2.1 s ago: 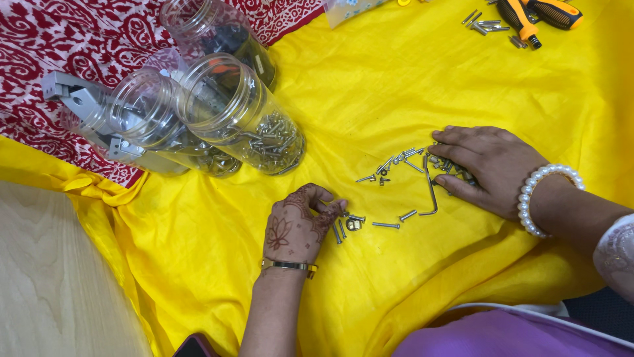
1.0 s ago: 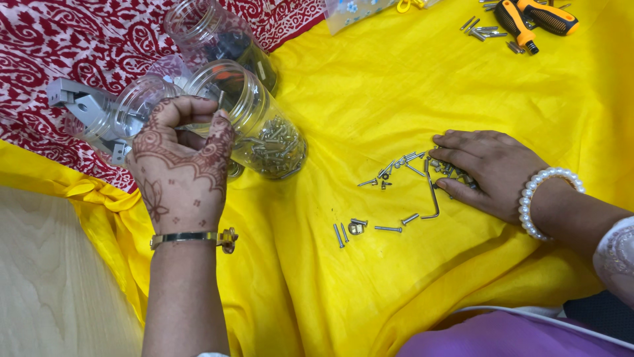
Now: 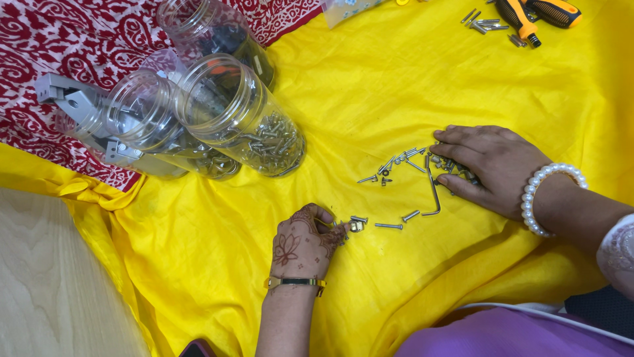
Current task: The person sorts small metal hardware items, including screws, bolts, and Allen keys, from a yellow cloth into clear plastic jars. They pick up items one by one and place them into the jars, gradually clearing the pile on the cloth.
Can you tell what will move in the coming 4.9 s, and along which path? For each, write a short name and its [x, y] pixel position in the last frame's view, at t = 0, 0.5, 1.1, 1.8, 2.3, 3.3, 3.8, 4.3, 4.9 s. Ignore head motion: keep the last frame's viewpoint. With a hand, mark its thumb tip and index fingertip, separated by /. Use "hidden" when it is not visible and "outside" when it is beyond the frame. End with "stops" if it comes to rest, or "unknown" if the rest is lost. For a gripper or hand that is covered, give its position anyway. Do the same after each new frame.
pair of silver bolts: [335, 227] [320, 209] [299, 182] [206, 84] hidden hidden hidden hidden hidden
left hand: [344, 229]/[329, 226] [351, 233]/[336, 220] [313, 187]/[298, 174] [214, 95]/[201, 80] [365, 228]/[354, 210] [361, 229]/[347, 218] [230, 104]/[205, 96] [231, 109]/[211, 90] [387, 234]/[377, 222]

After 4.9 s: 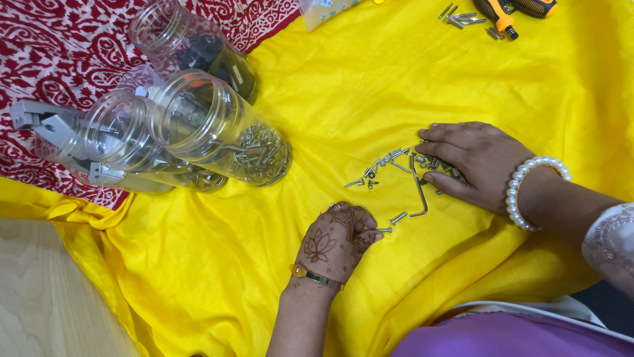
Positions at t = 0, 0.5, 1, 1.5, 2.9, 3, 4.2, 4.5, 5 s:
long silver bolt: [380, 230] [369, 213] [191, 107] hidden hidden hidden hidden hidden hidden
medium silver bolt: [398, 218] [398, 218] [398, 218] [398, 218] [384, 206] [351, 183] hidden hidden hidden
left hand: [378, 237]/[368, 226] [365, 222]/[357, 217] [195, 123]/[187, 124] [305, 166]/[299, 158] [380, 215]/[373, 203] [347, 196]/[340, 183] [359, 162]/[348, 139] [366, 168]/[357, 156] [381, 177]/[371, 163]

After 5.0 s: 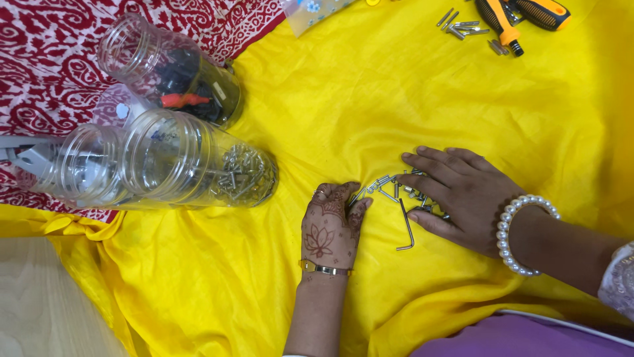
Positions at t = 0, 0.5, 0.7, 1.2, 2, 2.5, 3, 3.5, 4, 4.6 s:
thin silver screw: [357, 196] [353, 185] [324, 163] [168, 125] hidden hidden hidden hidden hidden hidden
left hand: [364, 203]/[354, 187] [346, 195]/[344, 180] [319, 182]/[316, 164] [165, 143]/[158, 131] [353, 225]/[343, 201] [358, 223]/[346, 210] [358, 223]/[351, 218] [347, 223]/[345, 207] [163, 146]/[151, 130] [363, 203]/[357, 184]

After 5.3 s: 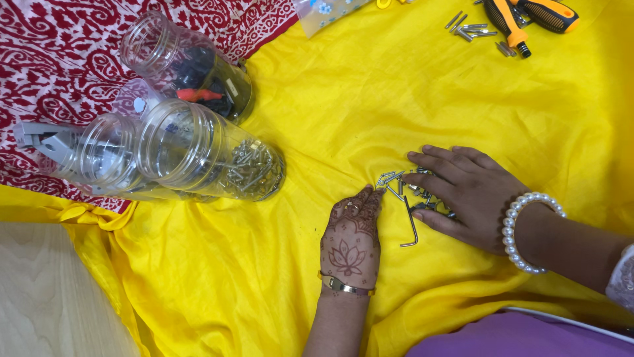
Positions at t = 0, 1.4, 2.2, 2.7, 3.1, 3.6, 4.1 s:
bunch of short silver bolts: [386, 178] [386, 178] [386, 178] [380, 189] [377, 191] hidden hidden
left hand: [367, 219]/[380, 190] [199, 132]/[191, 120] [340, 172]/[346, 146] [366, 219]/[383, 199] [379, 214]/[384, 199] [381, 207]/[383, 194] [198, 126]/[194, 107]

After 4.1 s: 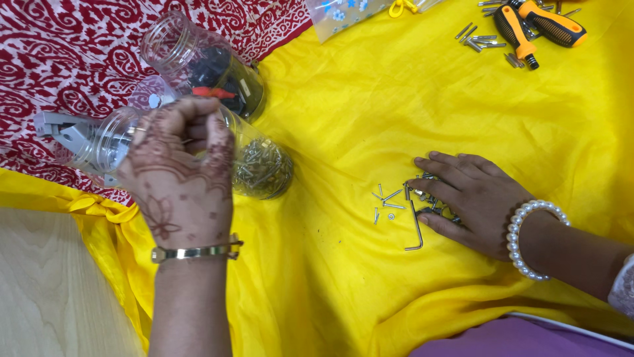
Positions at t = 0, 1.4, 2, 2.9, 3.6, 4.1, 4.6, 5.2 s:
few thin silver screws: [378, 195] [379, 210] [379, 224] hidden hidden hidden hidden hidden
few small silver screws: [392, 201] [392, 201] [392, 201] [392, 201] [392, 201] [392, 201] [370, 211] hidden
left hand: [216, 123]/[213, 104] [377, 226]/[381, 210] [380, 228]/[373, 226] [187, 123]/[179, 124] [356, 212]/[349, 196] [375, 221]/[364, 215] [368, 218]/[357, 216] [255, 147]/[250, 142]

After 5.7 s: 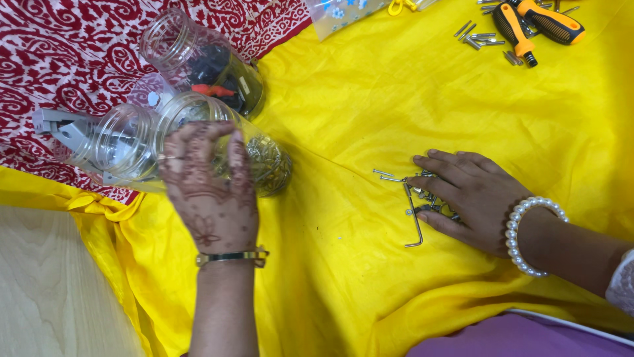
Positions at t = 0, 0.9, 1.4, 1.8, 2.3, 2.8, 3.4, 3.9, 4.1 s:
few slim silver bolts: [386, 176] [397, 181] [400, 196] [402, 208] [200, 129] hidden hidden hidden hidden
silver Allen key: [414, 216] [414, 216] [414, 216] [414, 216] [414, 216] [414, 216] [421, 229] [416, 236] [418, 235]
left hand: [239, 140]/[233, 134] [399, 201]/[396, 177] [393, 205]/[400, 186] [396, 219]/[399, 205] [220, 131]/[216, 108] [198, 122]/[185, 103] [425, 198]/[403, 191] [417, 209]/[404, 195] [421, 212]/[404, 196]

